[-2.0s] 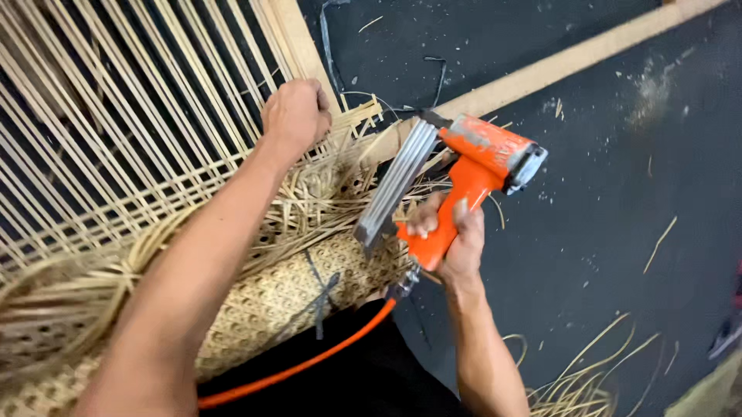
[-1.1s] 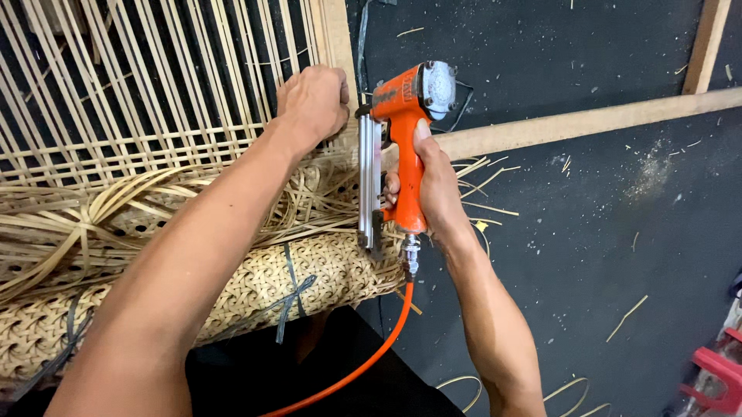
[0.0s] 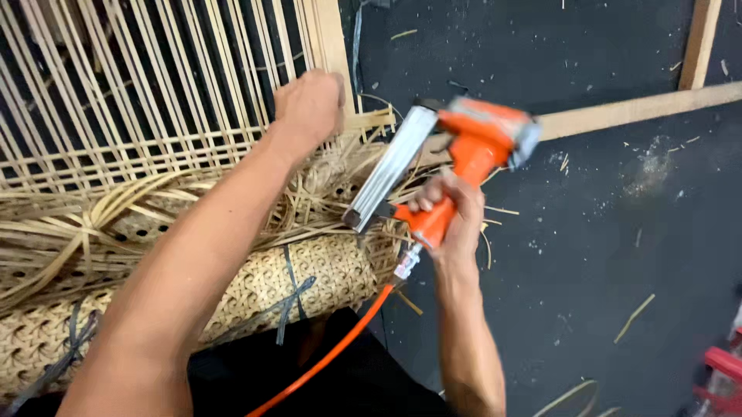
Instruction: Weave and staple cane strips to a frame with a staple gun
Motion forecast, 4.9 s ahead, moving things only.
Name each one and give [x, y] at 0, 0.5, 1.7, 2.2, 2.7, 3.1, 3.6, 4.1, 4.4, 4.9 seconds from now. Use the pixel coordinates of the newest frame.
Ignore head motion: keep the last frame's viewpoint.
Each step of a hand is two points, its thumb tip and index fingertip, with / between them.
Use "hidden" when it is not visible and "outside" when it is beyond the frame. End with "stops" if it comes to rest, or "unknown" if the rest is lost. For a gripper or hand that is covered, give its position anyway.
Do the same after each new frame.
orange pneumatic staple gun: [456, 162] [291, 183] outside outside outside outside stops
left hand: [309, 109]/[338, 110] [217, 334]/[255, 314] outside outside outside outside outside unknown
right hand: [442, 181]/[448, 195] [305, 225]/[301, 230] [180, 300]/[174, 285] outside outside outside outside outside outside outside

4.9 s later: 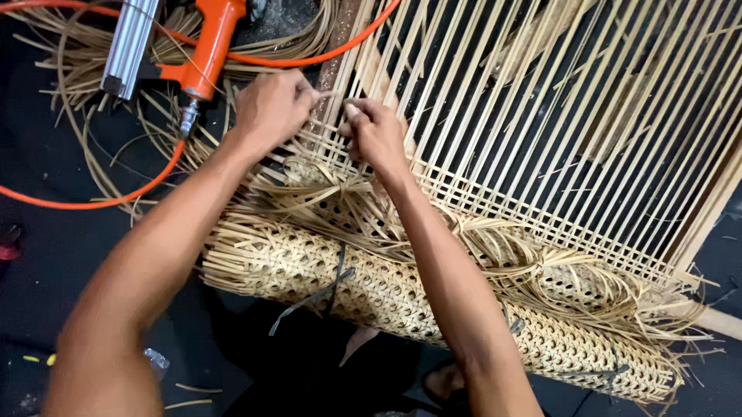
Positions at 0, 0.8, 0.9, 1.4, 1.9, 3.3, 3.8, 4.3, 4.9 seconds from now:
long thin cane strip: [330, 96] [328, 108] [337, 104] [341, 110] [330, 101] [350, 49] [354, 50] [358, 61] [370, 75]
left hand: [314, 96]/[311, 106] [320, 97]/[312, 103] [325, 96]/[313, 101] [324, 106]/[328, 112] [314, 104]/[311, 99] [316, 44]/[309, 44] [330, 47]/[317, 46] [329, 52]/[324, 49] [335, 59]/[339, 55]
right hand: [349, 113]/[339, 111] [313, 139]/[331, 111] [320, 134]/[340, 107] [350, 107]/[349, 119] [350, 97]/[352, 117] [394, 45]/[395, 57] [389, 44]/[391, 65] [394, 59]/[403, 77] [408, 80]/[414, 88]

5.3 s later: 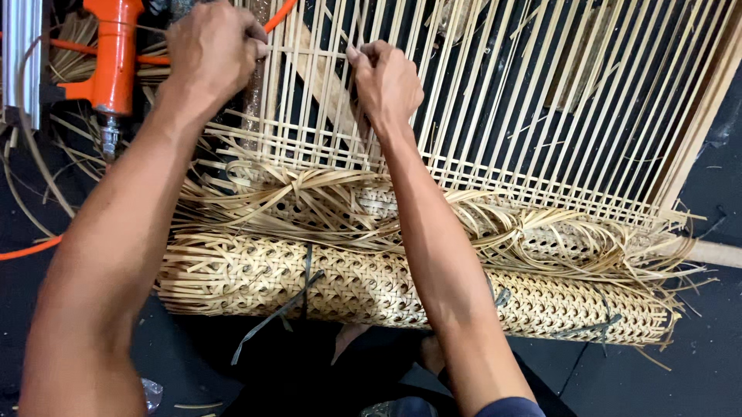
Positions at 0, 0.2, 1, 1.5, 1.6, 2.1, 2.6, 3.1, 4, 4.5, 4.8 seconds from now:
long thin cane strip: [306, 51] [315, 63] [299, 61] [313, 72] [310, 68] [325, 60] [324, 83] [337, 78] [352, 87] stops
left hand: [259, 39]/[265, 40] [267, 49]/[269, 48] [235, 45]/[238, 46] [248, 55]/[251, 51] [241, 50]/[245, 47] [258, 47]/[260, 44] [248, 63]/[255, 62] [260, 61]/[267, 58] [257, 57]/[268, 60] [256, 51]/[263, 57] [247, 48]/[255, 54]
right hand: [352, 50]/[360, 62] [362, 78]/[369, 91] [364, 69]/[368, 79] [376, 80]/[388, 84] [373, 72]/[386, 84] [388, 75]/[402, 69] [397, 89]/[404, 98] [408, 102]/[411, 116] [431, 107]/[438, 122] [440, 106]/[445, 113] [446, 104]/[453, 108]

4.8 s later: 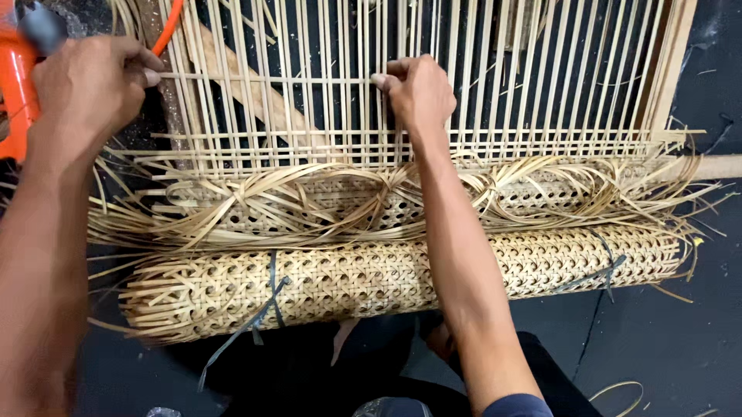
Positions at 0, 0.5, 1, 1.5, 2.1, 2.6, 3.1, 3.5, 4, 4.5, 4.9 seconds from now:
long thin cane strip: [267, 79] [275, 79] [285, 81] [298, 79] [414, 124] [365, 135] [335, 142] [308, 158] [295, 162] [292, 161] [305, 154]
left hand: [144, 64]/[156, 68] [157, 69]/[156, 70] [153, 65]/[159, 70] [153, 66]/[162, 77] [147, 131]/[151, 124] [164, 125]/[170, 126] [143, 138]/[161, 128] [105, 118]/[129, 126] [120, 145]/[160, 138] [140, 148]/[165, 140] [146, 141]/[155, 142]
right hand: [374, 73]/[384, 75] [381, 69]/[392, 81] [396, 72]/[406, 72] [399, 75]/[409, 76] [652, 162]/[674, 174] unknown

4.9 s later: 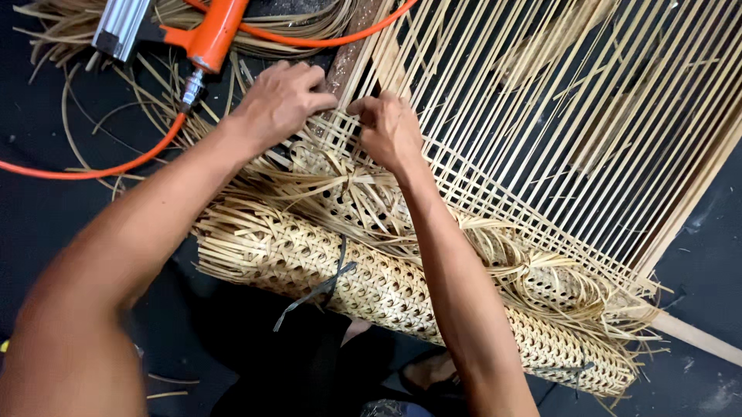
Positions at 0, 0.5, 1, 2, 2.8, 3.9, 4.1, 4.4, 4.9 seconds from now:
orange pneumatic staple gun: [191, 28] [191, 28] [191, 28] [469, 167] [448, 196] [347, 92] [350, 91] [341, 89] [336, 92]
long thin cane strip: [487, 177] [507, 191] [499, 185] [528, 211] stops
left hand: [324, 99]/[325, 103] [307, 103]/[337, 105] [293, 96]/[311, 85] [413, 250]/[403, 226] [314, 134]/[308, 94] [311, 129]/[298, 89] [311, 131]/[302, 92] stops
right hand: [373, 132]/[351, 113] [373, 130]/[348, 114] [385, 150]/[378, 125] [459, 196]/[470, 169] [420, 214]/[428, 202] [284, 62]/[317, 112] [294, 59]/[319, 113] [285, 56]/[310, 103] [274, 59]/[309, 102]

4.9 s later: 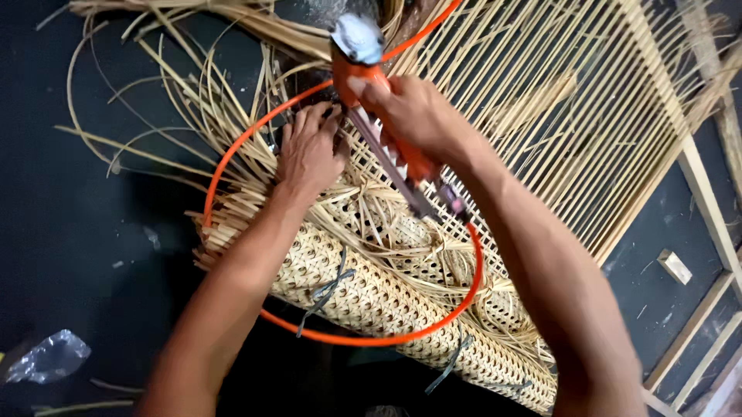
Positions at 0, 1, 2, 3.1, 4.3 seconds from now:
orange pneumatic staple gun: [380, 116] [375, 300] [382, 278] stops
long thin cane strip: [525, 241] [525, 241] [525, 241] [485, 197] [504, 240]
left hand: [343, 141]/[340, 109] [318, 313]/[339, 289] [390, 213]/[397, 206] [419, 146]/[423, 157] [426, 211]/[420, 210]
right hand: [363, 82]/[379, 123] [401, 316]/[379, 288] [445, 293]/[430, 293] [483, 218]/[478, 210] [458, 230]/[448, 225]

